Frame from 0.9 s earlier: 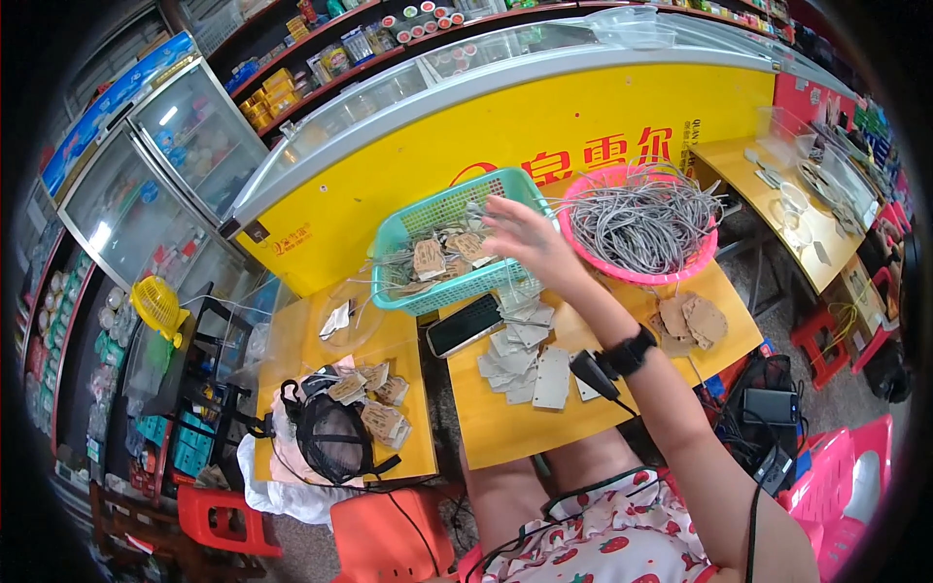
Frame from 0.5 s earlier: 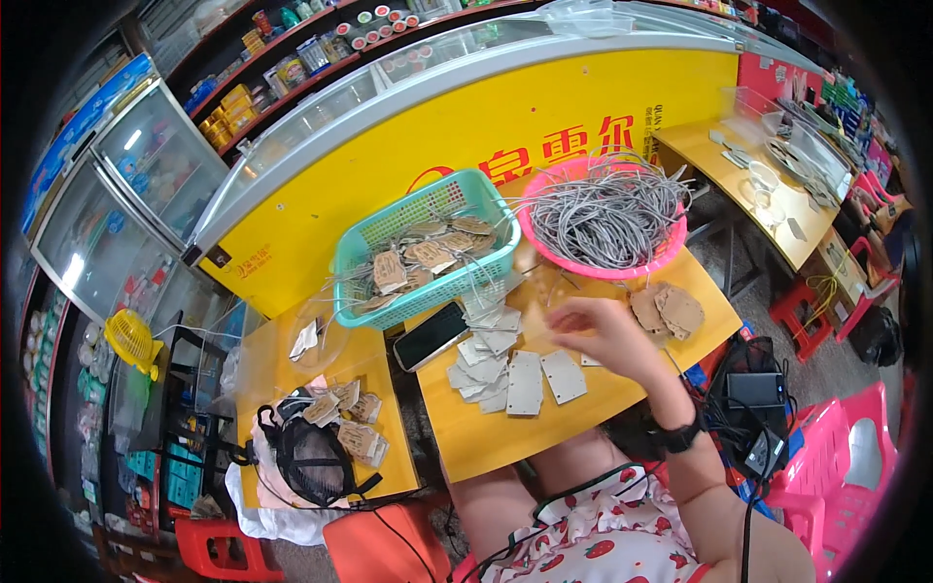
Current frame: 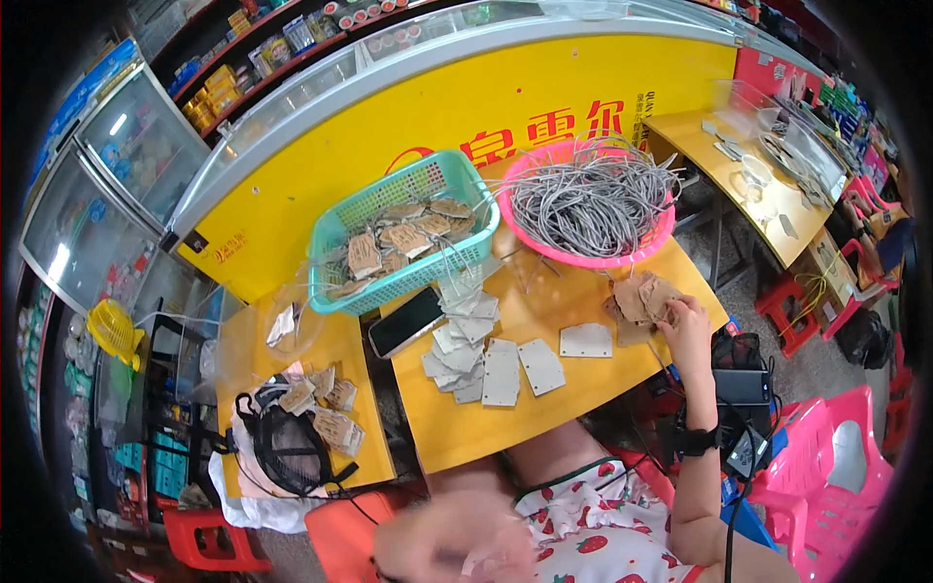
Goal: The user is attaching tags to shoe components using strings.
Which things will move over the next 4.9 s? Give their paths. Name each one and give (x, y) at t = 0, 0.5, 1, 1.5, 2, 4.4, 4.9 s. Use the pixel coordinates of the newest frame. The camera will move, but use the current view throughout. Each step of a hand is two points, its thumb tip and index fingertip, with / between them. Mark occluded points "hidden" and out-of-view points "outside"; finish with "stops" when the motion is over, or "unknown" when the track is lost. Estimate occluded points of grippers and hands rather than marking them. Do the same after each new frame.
white backing card: (541, 366) (545, 366) (487, 365) (467, 411) (461, 439) hidden hidden
brown printed cardboard tag: (659, 299) (660, 310) (656, 297) (480, 423) (469, 452) (415, 470) (422, 470)
left hand: (514, 543)/(543, 522) (553, 387)/(541, 359) (470, 390)/(457, 381) (484, 455)/(472, 405) (500, 482)/(464, 414) (484, 470)/(441, 418) (497, 470)/(459, 413)
right hand: (662, 329)/(671, 306) (667, 329)/(675, 317) (670, 305)/(677, 298) (532, 454)/(514, 439) (526, 485)/(500, 466) outside/(781, 579) (655, 513)/(675, 506)

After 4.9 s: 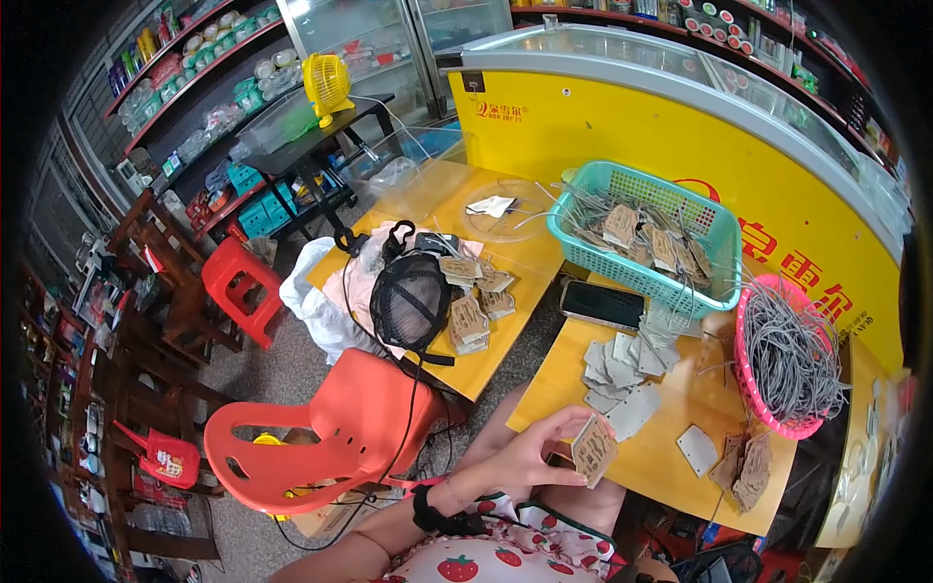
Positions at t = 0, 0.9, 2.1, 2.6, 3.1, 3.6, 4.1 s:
brown printed cardboard tag: (592, 449) (584, 473) (585, 484) (604, 441) (580, 439) (571, 421) (575, 419)
gray string: hidden hidden hidden hidden hidden (763, 403) (698, 439)
left hand: (583, 483)/(601, 417) (573, 517)/(590, 442) (563, 524)/(593, 451) (605, 464)/(612, 422) (584, 449)/(581, 401) (580, 435)/(586, 409) (585, 440)/(586, 410)
right hand: outside (585, 506)/(606, 473) (614, 495)/(622, 472) (628, 460)/(627, 458) (784, 379)/(788, 385) (701, 434)/(712, 418) (579, 500)/(586, 483)

